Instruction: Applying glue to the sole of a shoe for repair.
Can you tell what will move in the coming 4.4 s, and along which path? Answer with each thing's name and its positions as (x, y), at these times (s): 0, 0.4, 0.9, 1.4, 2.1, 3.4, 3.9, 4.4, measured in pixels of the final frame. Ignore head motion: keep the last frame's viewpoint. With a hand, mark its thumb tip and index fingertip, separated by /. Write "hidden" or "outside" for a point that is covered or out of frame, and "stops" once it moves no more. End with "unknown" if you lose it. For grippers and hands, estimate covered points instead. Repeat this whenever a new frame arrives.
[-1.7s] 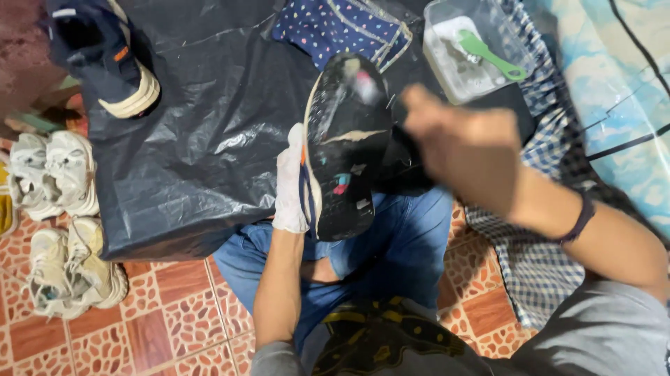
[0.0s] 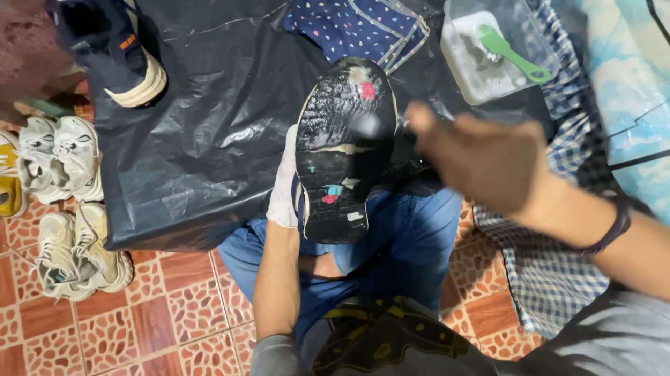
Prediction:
navy sneaker with worn black sole: (343, 151) (349, 153) (349, 157) (345, 155) (348, 149) (336, 132) (340, 141) (350, 137)
black toothbrush: (403, 132) (405, 119) (395, 94) (362, 154) (381, 138) (375, 116) (397, 82) (400, 102)
left hand: (303, 144)/(323, 146) (311, 140)/(330, 144) (311, 138)/(330, 141) (311, 141)/(329, 145) (312, 141)/(329, 145) (319, 167)/(334, 169) (315, 176)/(329, 178) (305, 179)/(319, 180)
right hand: (425, 136)/(414, 115) (410, 134)/(420, 127) (410, 102)/(434, 87) (361, 155)/(440, 142) (375, 142)/(448, 134) (382, 117)/(432, 121) (405, 87)/(433, 85) unknown

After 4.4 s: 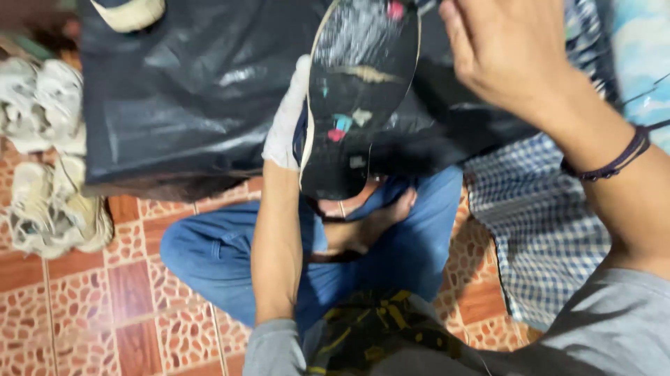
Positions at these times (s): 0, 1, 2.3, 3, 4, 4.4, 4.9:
navy sneaker with worn black sole: (354, 94) (351, 107) (304, 11) outside outside outside (271, 1)
black toothbrush: (417, 34) (420, 82) (382, 28) outside outside outside outside
left hand: (303, 135)/(317, 140) (343, 26)/(360, 47) outside outside outside outside (289, 37)/outside

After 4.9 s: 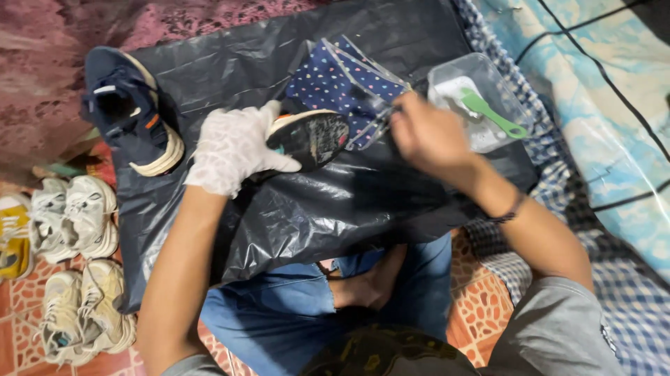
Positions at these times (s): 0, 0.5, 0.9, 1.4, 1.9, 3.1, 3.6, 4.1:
navy sneaker with worn black sole: (283, 141) (283, 165) (282, 167) (280, 170) (277, 168) (271, 124) (268, 126) (265, 124)
black toothbrush: (394, 108) (469, 109) (489, 118) (489, 118) (489, 118) (488, 95) (428, 129) (339, 126)
blue polka-dot cloth: (343, 89) (343, 89) (340, 92) (366, 56) (415, 35) (409, 53) stops
left hand: (301, 168)/(275, 106) (284, 191)/(268, 161) (289, 193)/(267, 166) (285, 193)/(267, 165) (286, 196)/(273, 151) (296, 161)/(264, 85) (294, 166)/(264, 86) (293, 160)/(260, 85)
right hand: (400, 117)/(405, 107) (469, 109)/(485, 116) (331, 78)/(356, 40) (356, 12)/outside (439, 34)/(449, 24) (508, 102)/(506, 96) (431, 131)/(435, 124) (349, 143)/(341, 124)

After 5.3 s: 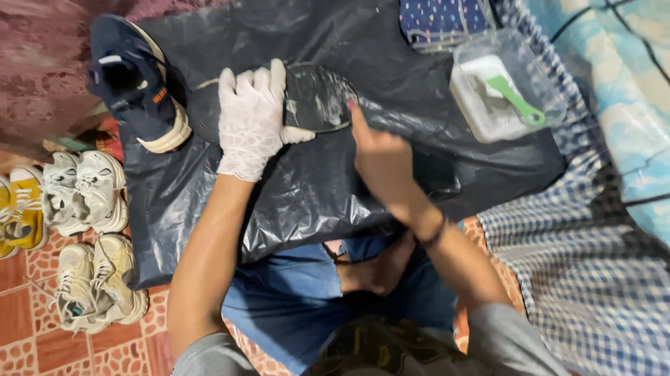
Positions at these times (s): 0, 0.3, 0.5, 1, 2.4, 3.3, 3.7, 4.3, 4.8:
black toothbrush: (353, 108) (340, 101) (355, 101) (364, 100) (363, 111) (362, 122) (352, 133) (370, 124) (374, 118)
right hand: (360, 132)/(352, 104) (345, 113)/(346, 99) (356, 119)/(363, 97) (367, 112)/(379, 118) (365, 117)/(378, 125) (362, 131)/(376, 141) (354, 142)/(370, 150) (373, 135)/(386, 146) (377, 127)/(389, 138)

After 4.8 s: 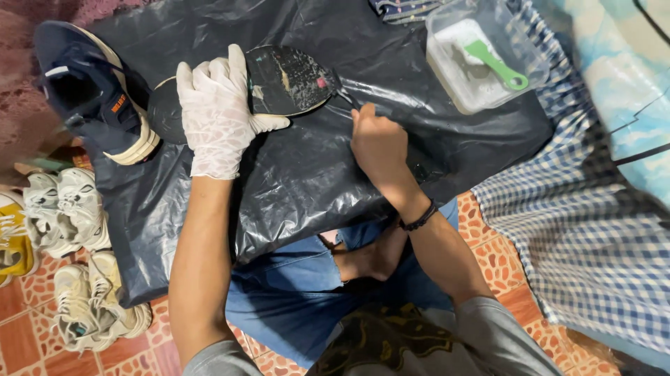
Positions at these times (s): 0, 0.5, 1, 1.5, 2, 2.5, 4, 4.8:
black toothbrush: (352, 102) (357, 100) (342, 105) (346, 85) (354, 86) (328, 61) (322, 62) (311, 64)
right hand: (354, 112)/(368, 122) (358, 110)/(373, 121) (342, 113)/(358, 123) (348, 95)/(363, 102) (356, 95)/(370, 102) (333, 66)/(350, 74) (325, 65)/(341, 79) (319, 72)/(339, 83)

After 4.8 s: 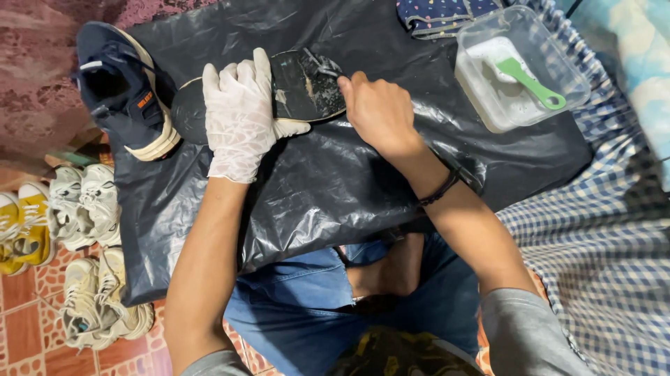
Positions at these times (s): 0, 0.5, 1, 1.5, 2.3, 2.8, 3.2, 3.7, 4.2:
black toothbrush: (335, 73) (359, 75) (346, 75) (338, 73) (325, 69) (352, 67) (355, 69) (360, 73) (342, 87)
left hand: (307, 132)/(256, 49) (306, 133)/(253, 50) (307, 133)/(255, 48) (307, 133)/(254, 48) (278, 145)/(244, 57) (268, 137)/(235, 68) (268, 137)/(234, 70) (269, 136)/(235, 67) (273, 134)/(232, 68)
right hand: (342, 82)/(362, 95) (364, 77)/(383, 92) (351, 78)/(369, 91) (339, 78)/(361, 90) (329, 76)/(352, 85) (357, 71)/(377, 82) (360, 73)/(377, 84) (367, 79)/(384, 88) (349, 97)/(370, 101)

